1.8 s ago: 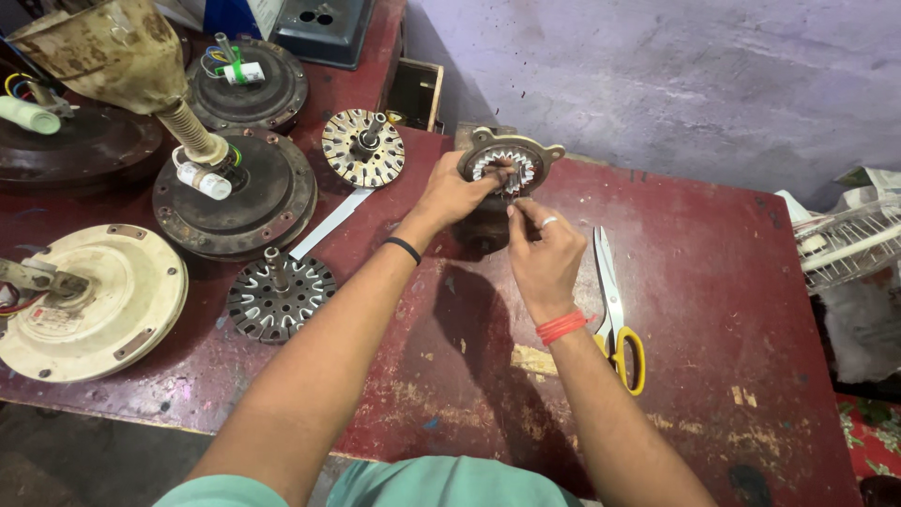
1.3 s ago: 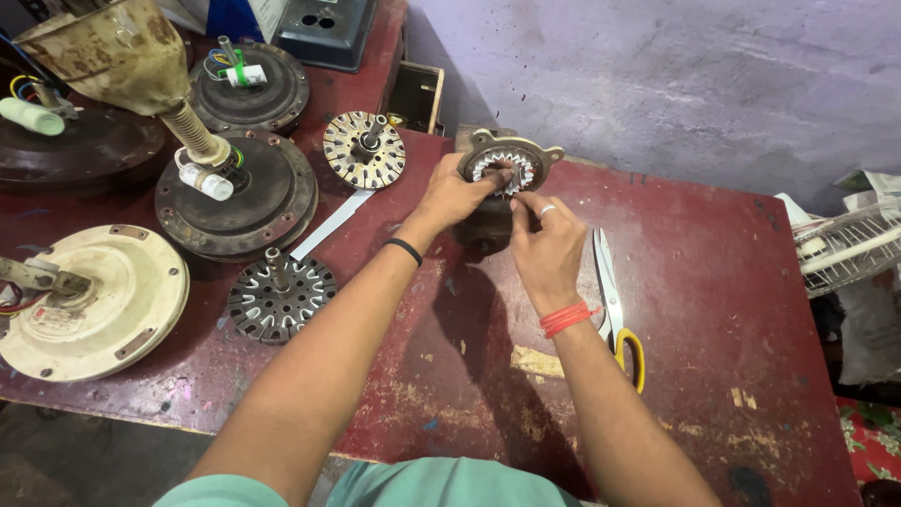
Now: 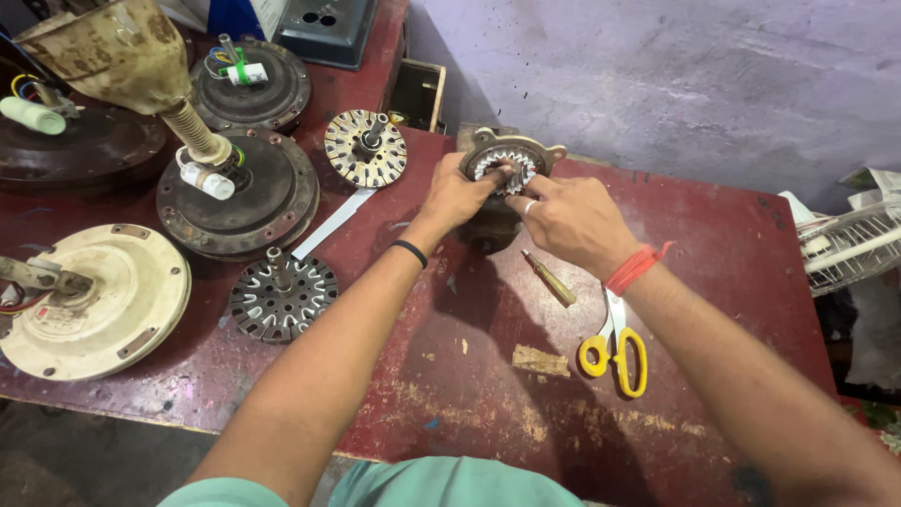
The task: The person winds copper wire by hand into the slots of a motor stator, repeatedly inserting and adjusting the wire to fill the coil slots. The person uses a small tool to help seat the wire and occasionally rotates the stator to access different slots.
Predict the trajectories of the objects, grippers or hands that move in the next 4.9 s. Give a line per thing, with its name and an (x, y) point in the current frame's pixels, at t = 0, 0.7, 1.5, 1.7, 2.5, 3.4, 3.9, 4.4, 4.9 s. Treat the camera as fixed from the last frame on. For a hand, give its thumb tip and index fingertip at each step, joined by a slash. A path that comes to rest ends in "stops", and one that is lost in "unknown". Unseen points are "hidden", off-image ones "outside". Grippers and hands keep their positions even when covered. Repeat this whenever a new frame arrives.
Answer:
left hand: (507, 173)/(504, 165) (506, 173)/(506, 165) (493, 179)/(504, 168) (490, 180)/(504, 170) (491, 184)/(507, 174) (506, 199)/(506, 178) stops
right hand: (528, 214)/(512, 205) (522, 208)/(527, 207) (505, 200)/(519, 204) (507, 199)/(520, 205) (506, 203)/(511, 195) (528, 202)/(527, 202) (540, 222)/(541, 224) (541, 280)/(540, 280) (515, 197)/(542, 159)

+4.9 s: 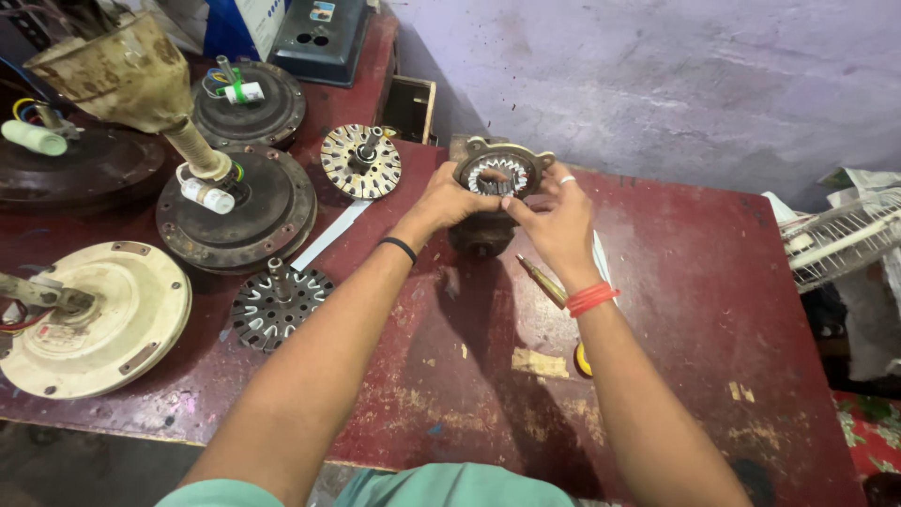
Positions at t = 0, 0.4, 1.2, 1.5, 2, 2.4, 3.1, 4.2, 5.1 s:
small thin white insulation strip: (507, 197) (508, 195) (511, 196) (507, 196) hidden hidden hidden (510, 239) (521, 255)
left hand: (505, 203)/(501, 182) (501, 202)/(503, 181) (503, 200)/(500, 183) (505, 199)/(503, 181) (502, 203)/(499, 184) (502, 205)/(499, 186) (503, 208)/(504, 183) (492, 216)/(485, 163) (516, 254)/(527, 218)
right hand: (508, 200)/(533, 162) (513, 197)/(530, 152) (514, 196)/(535, 157) (514, 201)/(533, 161) (528, 215)/(550, 185) (554, 389)/(535, 379) (592, 233)/(596, 220) (504, 249)/(533, 228) (532, 249)/(533, 244)

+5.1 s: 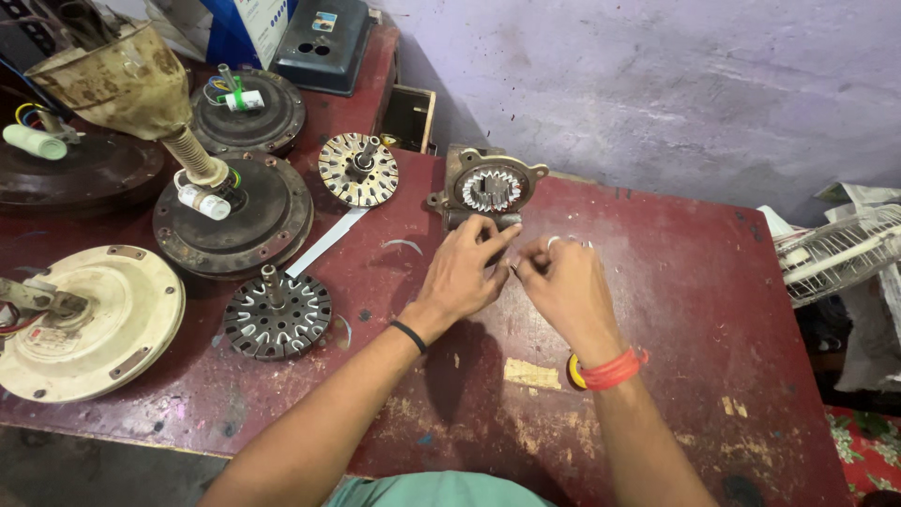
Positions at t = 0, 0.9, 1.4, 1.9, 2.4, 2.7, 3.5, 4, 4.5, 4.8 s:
small thin white insulation strip: (511, 265) (503, 199) (501, 208) (498, 202) (502, 213) (498, 205) (496, 210) (494, 209) (504, 206) (506, 203)
left hand: (507, 263)/(517, 227) (494, 222)/(466, 144) (494, 209)/(477, 163) (474, 203)/(488, 190) (477, 201)/(488, 191) (470, 203)/(483, 194) (465, 208)/(491, 190) (492, 217)/(498, 190) stops
right hand: (522, 259)/(523, 254) (505, 199)/(513, 202) (506, 217)/(508, 204) (503, 203)/(511, 204) (504, 216)/(513, 212) (497, 220)/(502, 208) (499, 219)/(498, 209) (498, 217)/(501, 207) (506, 212)/(513, 206) (510, 207)/(519, 206)

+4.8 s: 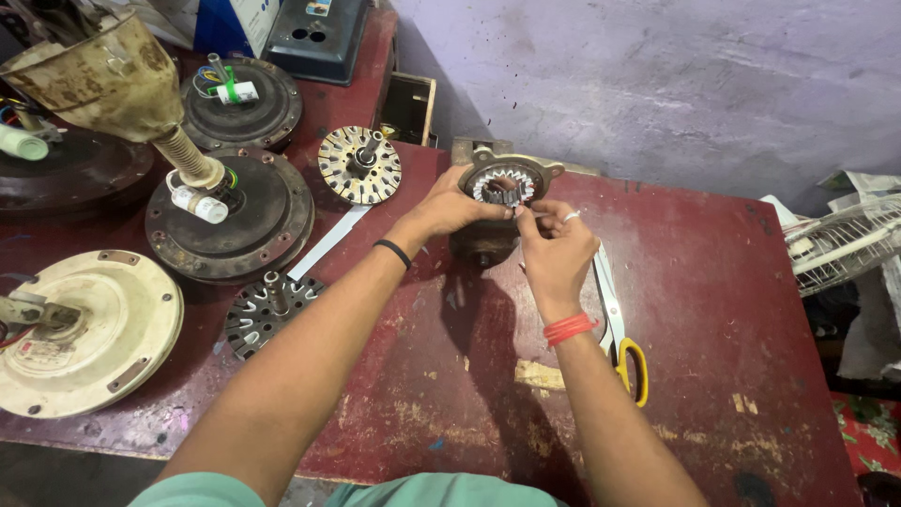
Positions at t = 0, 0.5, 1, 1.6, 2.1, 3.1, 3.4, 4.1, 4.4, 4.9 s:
small thin white insulation strip: (518, 206) (518, 206) (517, 212) (525, 235) (530, 236) (518, 210) (516, 203) (520, 212) (517, 203) (515, 207)
right hand: (523, 209)/(531, 209) (524, 205)/(553, 180) (525, 214)/(558, 193) (526, 236)/(556, 229) (531, 236)/(555, 239) (521, 212)/(541, 208) (521, 202)/(546, 203) (525, 215)/(551, 209) (521, 202)/(554, 168) (519, 211)/(551, 150)

